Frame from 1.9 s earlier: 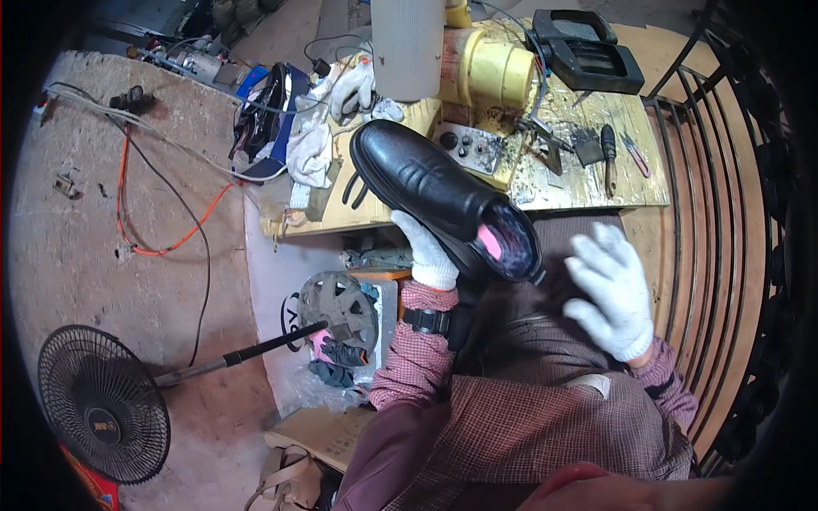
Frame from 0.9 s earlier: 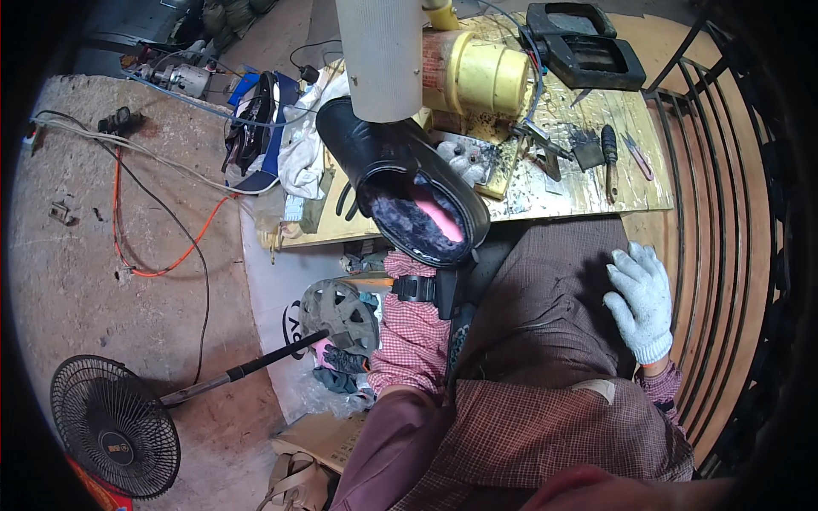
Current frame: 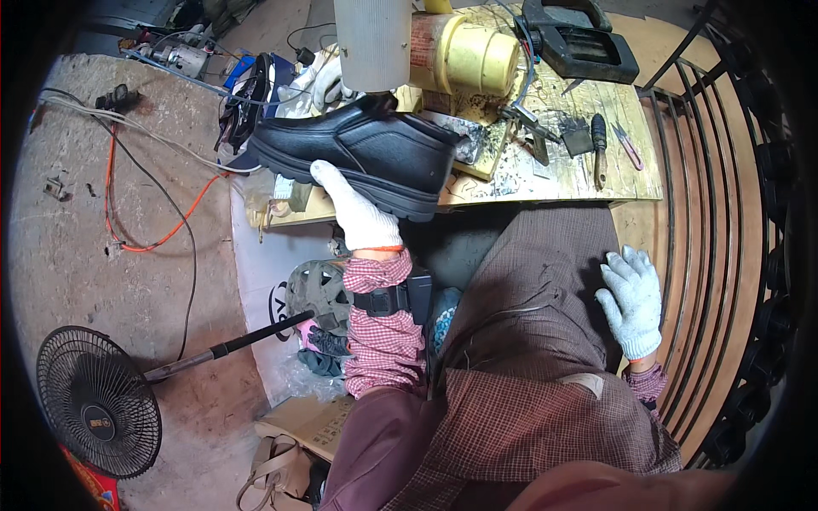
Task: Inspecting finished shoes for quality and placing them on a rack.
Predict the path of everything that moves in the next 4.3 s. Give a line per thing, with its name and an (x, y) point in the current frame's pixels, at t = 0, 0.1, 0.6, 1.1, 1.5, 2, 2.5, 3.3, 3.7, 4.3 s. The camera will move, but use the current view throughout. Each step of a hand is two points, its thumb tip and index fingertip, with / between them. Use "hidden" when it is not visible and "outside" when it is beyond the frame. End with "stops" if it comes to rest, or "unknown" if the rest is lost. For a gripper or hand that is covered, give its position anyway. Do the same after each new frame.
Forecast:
black leather shoe: (358, 156) (342, 149) (330, 113) (405, 189) (367, 172) (397, 217) (410, 234) (566, 232) (672, 491) hidden
left hand: (312, 163)/(337, 148) (304, 156)/(321, 147) (305, 101)/(308, 116) (346, 201)/(383, 171) (306, 206)/(352, 169) (400, 200)/(418, 176) (425, 231)/(448, 217) (505, 213)/(569, 201) (609, 296)/(613, 259) (527, 228)/(533, 213)
right hand: (603, 293)/(609, 270) (602, 293)/(608, 270) (592, 297)/(597, 273) (492, 257)/(496, 182) (600, 284)/(601, 261) (588, 308)/(593, 284) (581, 311)/(588, 287) (571, 363)/(577, 329) (678, 485)/(682, 494) (722, 436)/(728, 445)

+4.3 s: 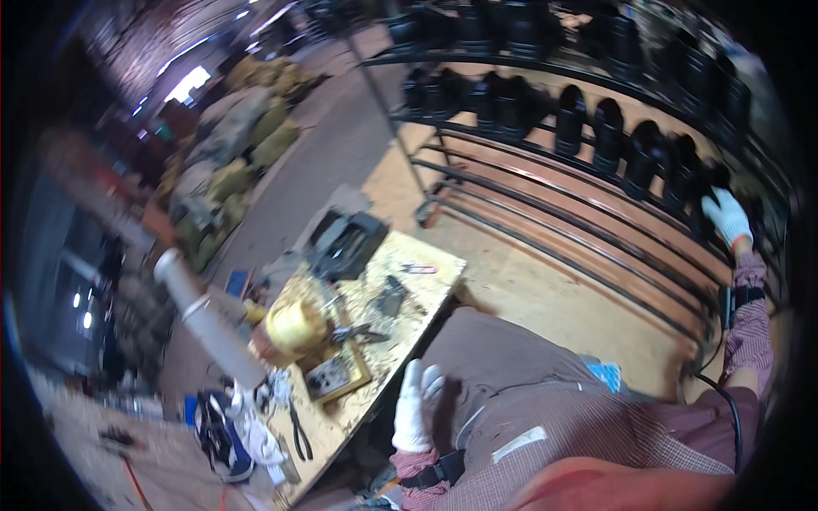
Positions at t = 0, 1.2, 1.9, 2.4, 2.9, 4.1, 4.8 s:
black leather shoe: (711, 194) (328, 410) (298, 411) (292, 425) (259, 408) (268, 420) (333, 420)
left hand: (412, 377)/(417, 365) (308, 447)/(313, 416) (277, 440)/(285, 419) (272, 445)/(281, 426) (245, 413)/(256, 416) (244, 441)/(259, 424) (328, 416)/(340, 394)
right hand: (712, 201)/(723, 184) (481, 364)/(460, 338) (488, 358)/(467, 338) (495, 360)/(475, 338) (495, 362)/(476, 342) (512, 358)/(497, 346) (515, 354)/(497, 342)

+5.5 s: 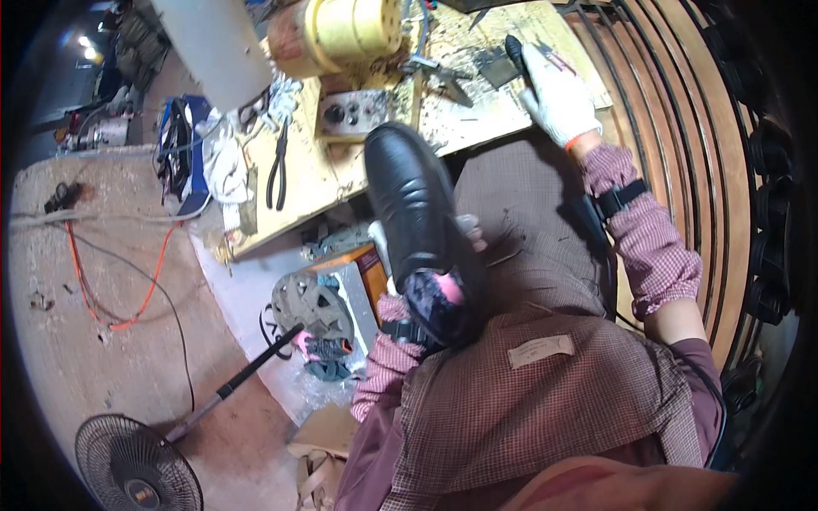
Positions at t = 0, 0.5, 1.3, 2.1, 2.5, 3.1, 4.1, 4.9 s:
black leather shoe: (422, 233) (460, 231) (453, 232) (384, 212) (417, 215) (503, 169) (757, 368) hidden
black leather shoe: hidden hidden hidden hidden hidden hidden (771, 295) (479, 196)
small brush with black head and wooden handle: (521, 66) (516, 195) (490, 250) (529, 75) stops
left hand: (417, 216)/(455, 214) (450, 225)/(482, 202) (458, 229)/(463, 209) (357, 215)/(388, 191) (436, 213)/(442, 188) (399, 160)/(486, 128) (537, 198)/(529, 180) (393, 224)/(472, 179)
right hand: (528, 88)/(530, 52) (526, 230)/(526, 198) (507, 247)/(513, 221) (559, 116)/(556, 75) (566, 221)/(566, 178) (559, 283)/(534, 255) (766, 304)/(780, 304) (558, 321)/(554, 277)

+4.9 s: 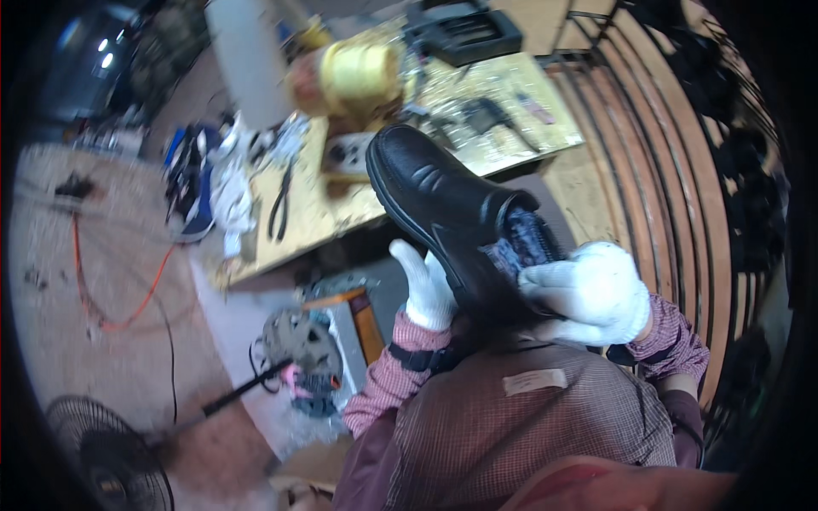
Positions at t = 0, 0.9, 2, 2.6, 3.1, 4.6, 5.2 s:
black leather shoe: (463, 224) (315, 180) (321, 215) (254, 165) (277, 185) (333, 247) (380, 242)
left hand: (387, 250)/(458, 216) (266, 200)/(301, 166) (278, 232)/(298, 200) (230, 160)/(239, 176) (262, 188)/(250, 202) (294, 242)/(328, 207) (348, 235)/(391, 221)
right hand: (540, 329)/(532, 288) (548, 267)/(547, 228) (546, 277)/(541, 241) (548, 274)/(543, 239) (469, 231)/(431, 203) (556, 270)/(546, 247) (554, 268)/(544, 245)

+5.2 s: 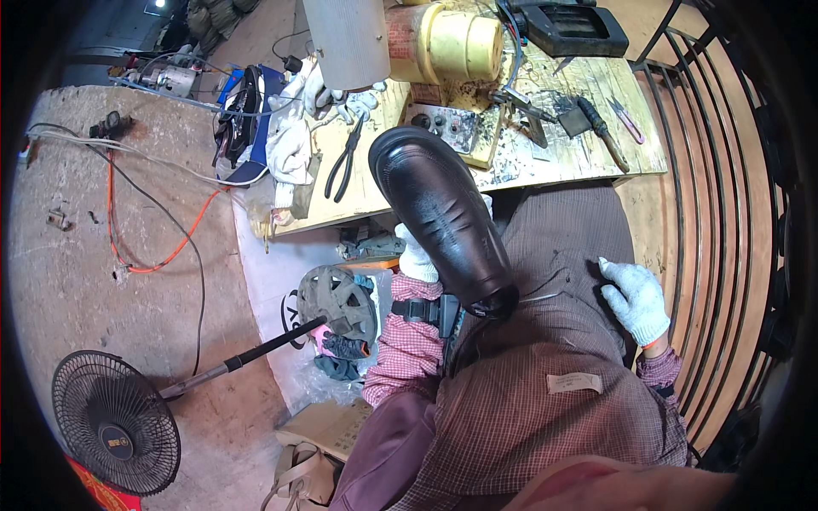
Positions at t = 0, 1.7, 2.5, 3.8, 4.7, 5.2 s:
black leather shoe: hidden hidden (661, 285) (379, 143) (346, 134) (353, 174)
left hand: (413, 207)/(458, 200) (543, 202)/(564, 197) (522, 253)/(551, 208) (316, 161)/(344, 134) (313, 122)/(312, 133) (312, 187)/(318, 182)
right hand: (609, 289)/(606, 264) (747, 397)/(750, 405) (669, 357)/(687, 318) (605, 276)/(616, 235) (582, 252)/(573, 211) (551, 293)/(548, 288)

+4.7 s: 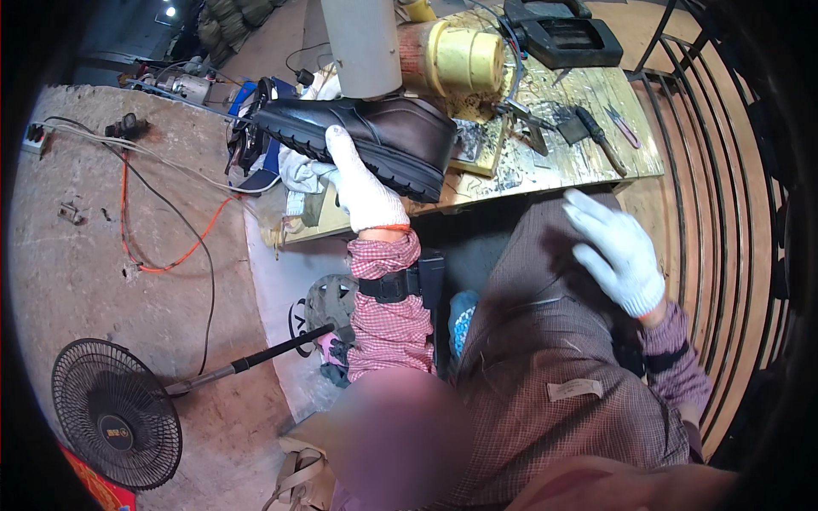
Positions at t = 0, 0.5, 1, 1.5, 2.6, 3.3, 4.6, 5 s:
black leather shoe: (358, 143) (365, 181) (423, 206) (394, 177) (776, 349) hidden hidden hidden
left hand: (329, 129)/(325, 141) (326, 190)/(330, 189) (399, 194)/(427, 169) (361, 186)/(397, 153) (601, 211)/(598, 193) (543, 211)/(551, 194) (386, 154)/(418, 127) (382, 140)/(409, 118)
right hand: (582, 252)/(573, 212) (555, 294)/(552, 289) (605, 296)/(606, 265) (605, 295)/(608, 259) (748, 375)/(762, 375) (784, 259)/(788, 269) (610, 299)/(619, 254) (608, 300)/(613, 254)

